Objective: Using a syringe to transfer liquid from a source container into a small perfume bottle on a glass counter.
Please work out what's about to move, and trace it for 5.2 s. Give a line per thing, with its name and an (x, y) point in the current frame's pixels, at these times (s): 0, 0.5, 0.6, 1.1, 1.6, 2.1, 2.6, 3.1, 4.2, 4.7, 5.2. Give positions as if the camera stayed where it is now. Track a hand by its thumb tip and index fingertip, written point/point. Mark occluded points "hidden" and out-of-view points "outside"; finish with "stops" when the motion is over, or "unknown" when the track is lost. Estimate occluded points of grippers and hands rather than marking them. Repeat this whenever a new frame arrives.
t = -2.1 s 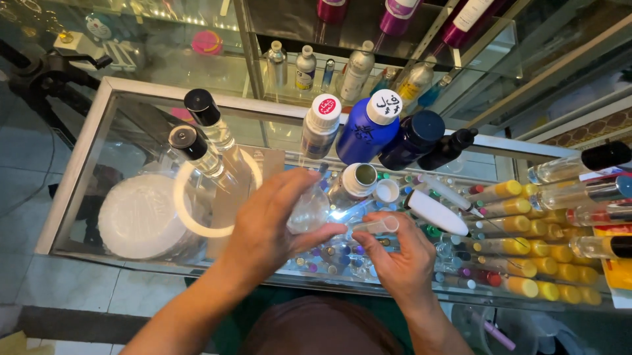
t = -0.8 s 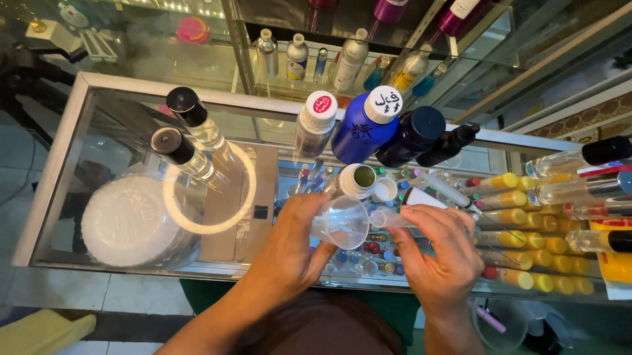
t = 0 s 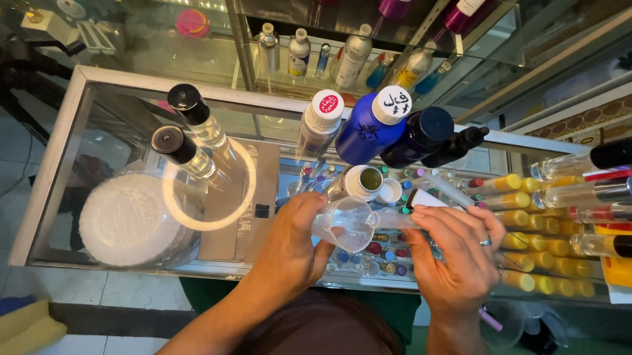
left hand: (340, 233)/(325, 205) (328, 232)/(329, 200) (327, 233)/(328, 199) (328, 233)/(329, 197) (327, 234)/(326, 201) (326, 234)/(328, 201) (329, 234)/(329, 200) stops
right hand: (407, 220)/(415, 217) (413, 217)/(419, 215) (414, 216)/(420, 215) (420, 213)/(422, 215) (421, 211)/(422, 216) (424, 210)/(424, 217) stops

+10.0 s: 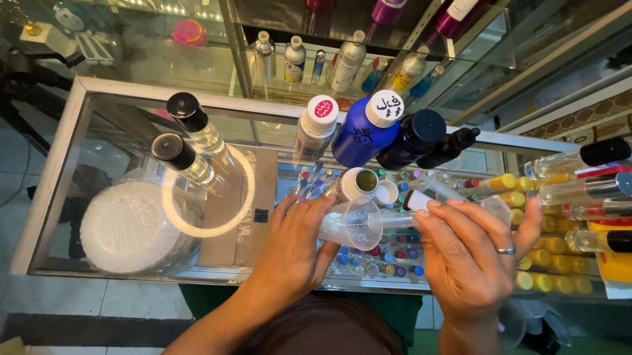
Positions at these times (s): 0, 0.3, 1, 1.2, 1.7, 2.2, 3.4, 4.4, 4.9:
clear plastic measuring cup: (352, 225) (352, 226) (353, 228) (353, 227) (338, 217) (246, 169) (253, 171) stops
clear narrow measuring cylinder: (408, 220) (407, 220) (394, 215) (396, 213) (430, 233) (397, 232) (361, 251) (366, 255) (366, 255)
small translucent bottle plug: hidden hidden hidden hidden (387, 215) (387, 215) (387, 215) (381, 224) (397, 194)
left hand: (337, 241)/(333, 201) (335, 241)/(333, 202) (333, 242)/(335, 204) (333, 242)/(336, 203) (327, 236)/(320, 198) (275, 190)/(234, 155) (351, 228)/(340, 181) (372, 217)/(369, 176) (368, 223)/(362, 168)
right hand: (415, 213)/(417, 216) (420, 215)/(415, 216) (426, 218)/(407, 212) (427, 216)/(407, 213) (431, 234)/(441, 228) (380, 241)/(411, 217) (347, 252)/(353, 242) (378, 237)/(382, 217) (390, 213)/(400, 180)

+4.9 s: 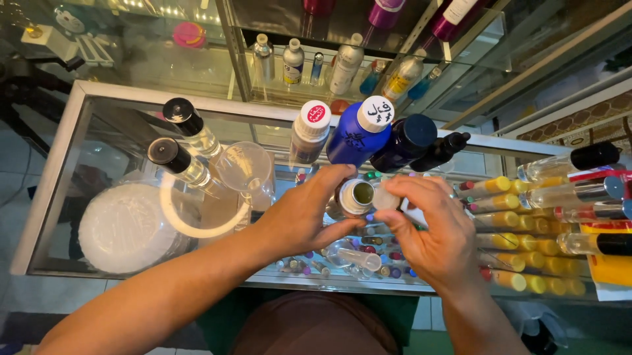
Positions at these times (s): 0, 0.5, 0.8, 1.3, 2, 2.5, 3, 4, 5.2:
plain white screw cap: (380, 194) (380, 194) (380, 194) (380, 194) (380, 194) (380, 194) (380, 194) (380, 194) (408, 192)
small translucent bottle plug: (386, 198) (368, 194) (363, 192) (358, 191) (358, 190) (356, 190) (354, 190) (364, 193) (365, 194)
left hand: (360, 226)/(354, 172) (360, 222)/(365, 187) (361, 222)/(366, 188) (359, 221)/(364, 191) (360, 221)/(363, 190) (360, 219)/(366, 190) (358, 220)/(355, 188) (359, 225)/(352, 185) (361, 224)/(361, 179)
right hand: (380, 217)/(390, 185) (358, 212)/(367, 185) (363, 190)/(369, 178) (359, 189)/(357, 175) (358, 185)/(358, 175) (360, 185)/(358, 173) (362, 184)/(359, 178) (387, 176)/(383, 159) (396, 206)/(400, 175)

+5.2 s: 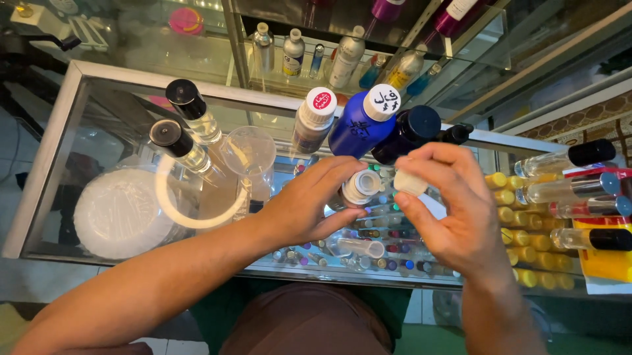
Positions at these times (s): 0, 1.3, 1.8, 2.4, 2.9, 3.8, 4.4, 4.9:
silver aluminium perfume bottle: (353, 193) (344, 198) (345, 195) (344, 195) (343, 197) (344, 196) (306, 188) (274, 153)
plain white screw cap: (411, 180) (358, 191) (361, 186) (360, 187) (359, 193) (360, 190) (315, 177) (271, 144)
left hand: (362, 213)/(364, 168) (360, 216)/(363, 170) (360, 214)/(365, 169) (362, 218)/(363, 169) (363, 218)/(361, 171) (329, 220)/(342, 170) (291, 229)/(264, 187) (285, 224)/(258, 187)
right hand: (398, 194)/(404, 163) (361, 207)/(337, 169) (349, 198)/(361, 174) (350, 204)/(358, 168) (360, 205)/(346, 169) (367, 209)/(349, 169) (331, 181)/(308, 157) (275, 129)/(272, 123)

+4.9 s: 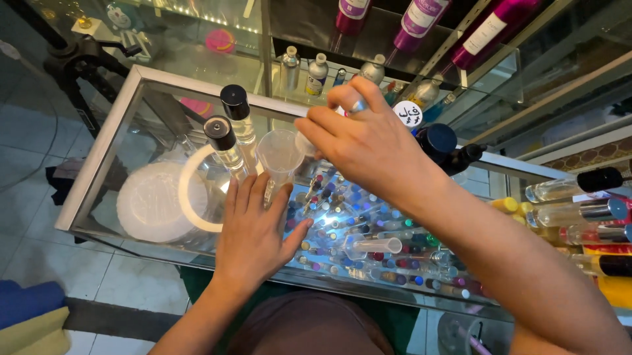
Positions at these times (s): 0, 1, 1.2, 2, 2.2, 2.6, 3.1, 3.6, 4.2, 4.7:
silver aluminium perfume bottle: (307, 153) (293, 126) (294, 126) stops
plain white screw cap: (307, 143) (294, 116) (294, 115) (302, 106) stops
silver bottle with red-stickered white cap: (341, 131) (341, 131) (341, 131) (336, 136) (335, 150) (351, 178) (377, 192) stops
left hand: (309, 220)/(287, 184) (307, 220)/(287, 184) (307, 220)/(287, 184) (305, 219)/(284, 188) (305, 219)/(285, 189) (305, 218)/(286, 190) (310, 227)/(293, 214) (381, 224)/(378, 175) (390, 211)/(391, 185) (395, 207)/(394, 167)
right hand: (311, 130)/(311, 124) (307, 127)/(301, 99) (306, 127)/(299, 99) (340, 132)/(345, 101) (340, 145)/(343, 121) (359, 168)/(365, 149) (381, 191)/(388, 163) (368, 196)/(399, 167) (369, 188)/(400, 168) (388, 192)/(388, 167)

